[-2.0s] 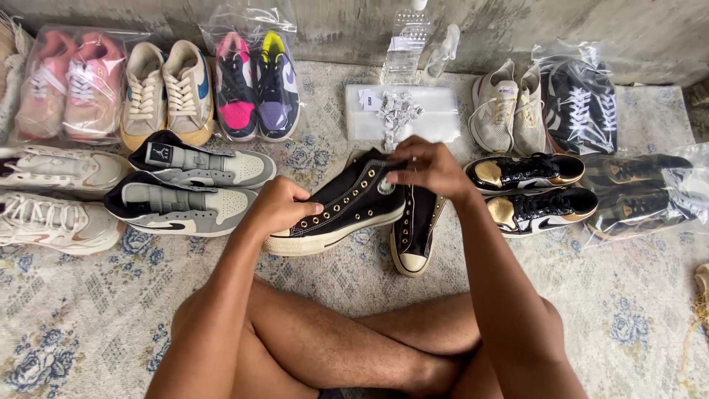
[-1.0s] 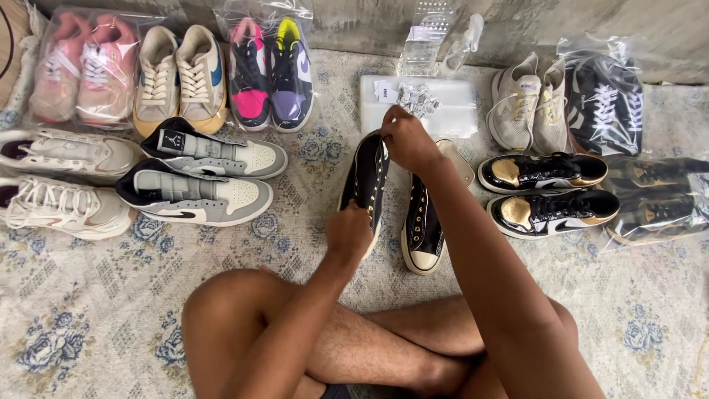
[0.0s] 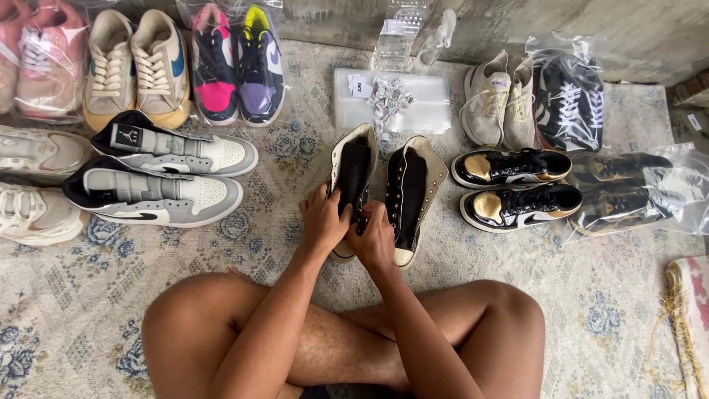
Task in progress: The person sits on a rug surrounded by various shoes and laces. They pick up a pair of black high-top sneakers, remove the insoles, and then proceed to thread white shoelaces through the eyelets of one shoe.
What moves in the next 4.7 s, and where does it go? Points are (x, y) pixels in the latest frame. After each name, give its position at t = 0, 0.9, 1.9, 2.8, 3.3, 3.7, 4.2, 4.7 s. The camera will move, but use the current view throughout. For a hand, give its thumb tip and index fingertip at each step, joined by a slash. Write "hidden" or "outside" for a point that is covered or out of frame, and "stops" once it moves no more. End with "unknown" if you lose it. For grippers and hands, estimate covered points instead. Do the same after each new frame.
left hand: (351, 204)/(339, 192) (333, 214)/(352, 205) (331, 222)/(343, 219) (351, 216)/(335, 222) (350, 220)/(336, 219) (361, 191)/(341, 210) (357, 170)/(357, 162) (339, 205)/(329, 195)
right hand: (357, 225)/(368, 208) (355, 219)/(361, 215) (371, 228)/(364, 221) (353, 234)/(373, 192) (356, 225)/(367, 204) (374, 197)/(369, 201) (379, 181)/(380, 179) (377, 191)/(380, 176)

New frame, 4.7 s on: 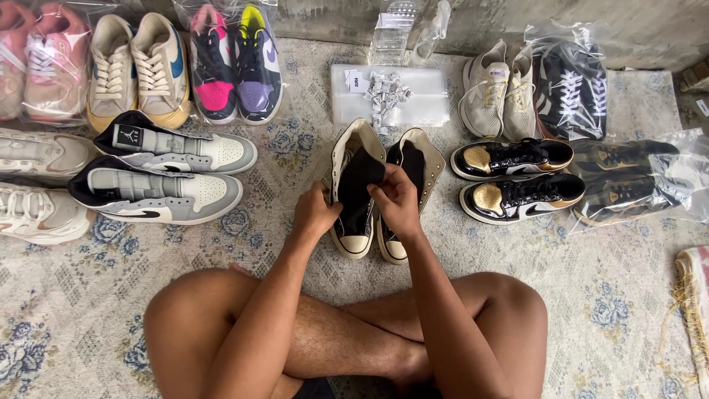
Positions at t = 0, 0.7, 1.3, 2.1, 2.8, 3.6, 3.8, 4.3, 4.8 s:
black canvas high-top sneaker: (357, 188) (358, 185) (356, 185) (354, 187) (355, 187) (355, 184) (352, 181) (352, 182) (378, 208)
black canvas high-top sneaker: (410, 191) (407, 191) (404, 193) (408, 194) (407, 192) (446, 173) (451, 167) (488, 185) (488, 202)
left hand: (335, 202)/(325, 191) (371, 215)/(336, 186) (363, 205)/(335, 187) (357, 199)/(332, 187) (359, 199)/(333, 186) (381, 214)/(332, 181) (372, 232)/(330, 183) (328, 230)/(304, 169) (318, 203)/(308, 182)
right hand: (371, 186)/(374, 171) (384, 219)/(406, 212) (400, 207)/(401, 213) (398, 204)/(410, 201) (399, 191)/(409, 202) (432, 177)/(448, 173) (431, 192)/(448, 174) (418, 201)/(430, 183) (426, 218)/(424, 209)

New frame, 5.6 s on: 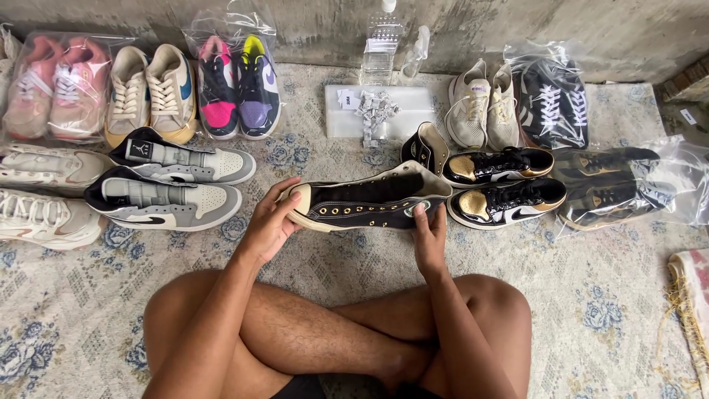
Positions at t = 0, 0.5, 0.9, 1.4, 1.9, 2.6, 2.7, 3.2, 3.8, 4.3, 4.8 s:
black canvas high-top sneaker: (366, 204) (388, 209) (342, 229) (320, 210) (316, 200) (342, 209) (336, 207) (329, 230) (345, 214) (335, 219) (337, 220)
left hand: (298, 194)/(298, 178) (359, 274)/(338, 200) (332, 216)/(316, 211) (309, 199)/(282, 194) (278, 186)/(265, 196) (317, 212)/(306, 202) (305, 201)/(296, 195) (284, 179)/(266, 166) (342, 195)/(320, 186) (318, 208)/(308, 193) (315, 203)/(313, 200)
right hand: (417, 211)/(425, 197) (374, 228)/(404, 197) (359, 226)/(348, 216) (355, 231)/(350, 232) (389, 221)/(384, 204) (401, 210)/(408, 199) (389, 216)/(397, 201) (353, 240)/(352, 230) (358, 226)/(362, 222) (352, 235)/(356, 229) (336, 199)/(324, 185)

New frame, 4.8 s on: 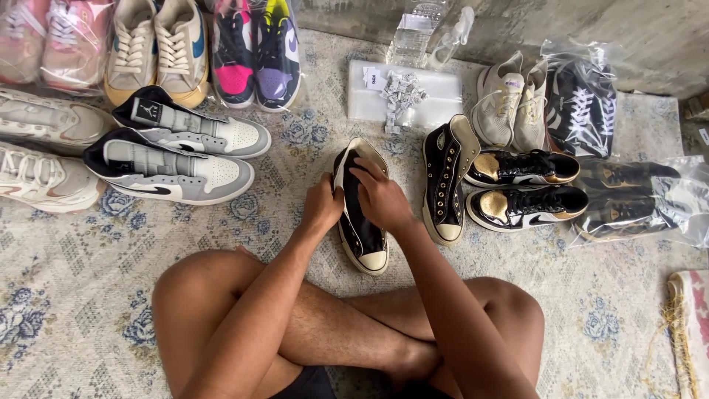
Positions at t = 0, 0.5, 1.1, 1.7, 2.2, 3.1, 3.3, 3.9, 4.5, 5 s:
bundled white shoelace: hidden (356, 182) (356, 182) (348, 186) (382, 191) (460, 202) (448, 210) (432, 216) (416, 216) (417, 214)
left hand: (339, 187)/(335, 183) (343, 193)/(335, 183) (368, 223)/(366, 215) (387, 266)/(365, 247) (385, 264)/(365, 250) (373, 248)/(356, 251) (346, 255)/(368, 233) (352, 235)/(369, 223) (348, 227)/(365, 213) (364, 202)/(361, 209)
right hand: (364, 187)/(353, 170) (375, 201)/(368, 195) (408, 293)/(399, 290) (353, 199)/(351, 184) (347, 199)/(351, 189) (460, 213)/(465, 204) (447, 216)/(451, 210) (425, 223)/(428, 215) (411, 228)/(424, 213) (395, 228)/(393, 210)

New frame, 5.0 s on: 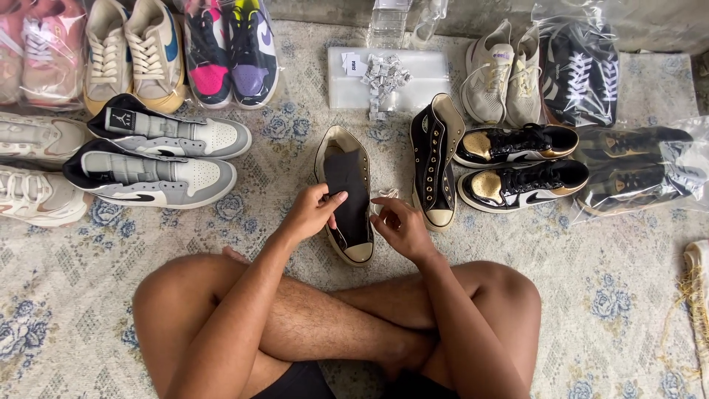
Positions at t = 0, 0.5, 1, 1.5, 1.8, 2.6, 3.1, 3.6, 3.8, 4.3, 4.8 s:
left hand: (341, 195)/(341, 202) (346, 182)/(345, 170) (345, 179)/(329, 147) (328, 181)/(321, 147) (331, 198)/(312, 196) (330, 205)/(318, 217) (324, 199)/(322, 209) (334, 188)/(340, 193) (327, 190)/(336, 188) (351, 209)/(333, 160) (352, 200)/(353, 189)
right hand: (376, 219)/(374, 201) (335, 208)/(361, 182) (338, 208)/(356, 181) (336, 201)/(353, 178) (345, 210)/(357, 181) (352, 219)/(357, 188) (348, 225)/(348, 200) (338, 222)/(355, 199) (343, 219)/(364, 190) (347, 224)/(351, 191) (342, 225)/(349, 199)

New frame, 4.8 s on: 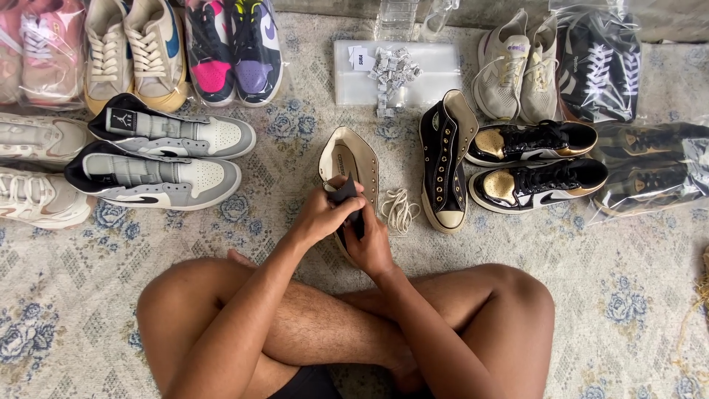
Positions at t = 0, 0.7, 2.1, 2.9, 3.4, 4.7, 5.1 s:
left hand: (358, 200)/(359, 189) (349, 205)/(358, 194) (323, 174)/(310, 161) (335, 208)/(325, 216) (334, 209)/(324, 218) (351, 184)/(338, 180) (340, 172)/(328, 176)
right hand: (348, 224)/(355, 198) (351, 221)/(348, 225) (357, 207)/(363, 196) (344, 209)/(360, 210) (339, 217)/(361, 214) (373, 202)/(364, 196) (363, 202)/(368, 197)

